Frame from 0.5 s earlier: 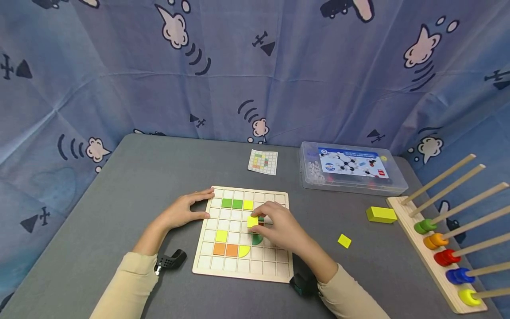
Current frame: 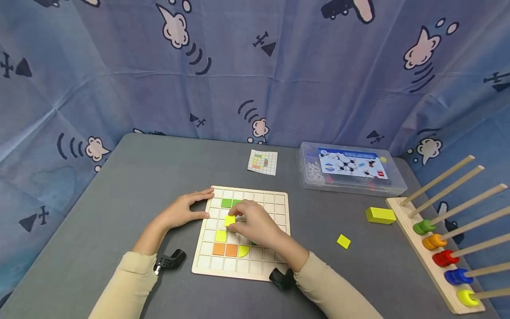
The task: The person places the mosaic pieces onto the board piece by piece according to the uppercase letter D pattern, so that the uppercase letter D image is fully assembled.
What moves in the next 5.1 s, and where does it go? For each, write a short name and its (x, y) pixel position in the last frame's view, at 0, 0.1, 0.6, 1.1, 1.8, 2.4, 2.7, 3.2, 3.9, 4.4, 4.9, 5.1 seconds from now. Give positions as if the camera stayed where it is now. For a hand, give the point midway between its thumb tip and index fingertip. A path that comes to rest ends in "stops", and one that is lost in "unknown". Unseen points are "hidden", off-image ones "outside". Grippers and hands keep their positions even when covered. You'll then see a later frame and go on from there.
yellow square mosaic tile: (343, 241) (343, 241) (343, 241) (343, 241) (343, 241) (343, 241) (343, 241) (343, 241) (344, 241) (342, 240) (337, 235) (330, 232)
right hand: (237, 221) (234, 221) (231, 222) (231, 224) (236, 220) (272, 219) (303, 219) (340, 229) (349, 238) (348, 239) (342, 234) (336, 233)

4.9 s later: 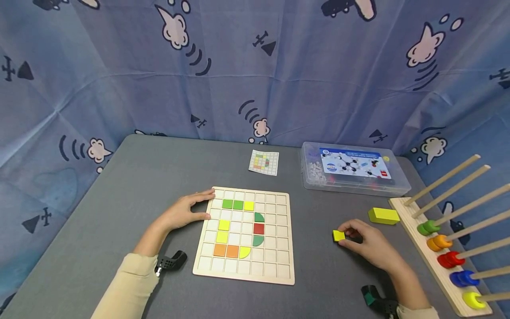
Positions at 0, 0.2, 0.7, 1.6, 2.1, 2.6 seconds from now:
yellow square mosaic tile: (339, 236) (332, 233) (305, 231) (253, 219) (234, 211) hidden
right hand: (345, 235) (338, 234) (312, 233) (262, 220) (241, 212) unknown

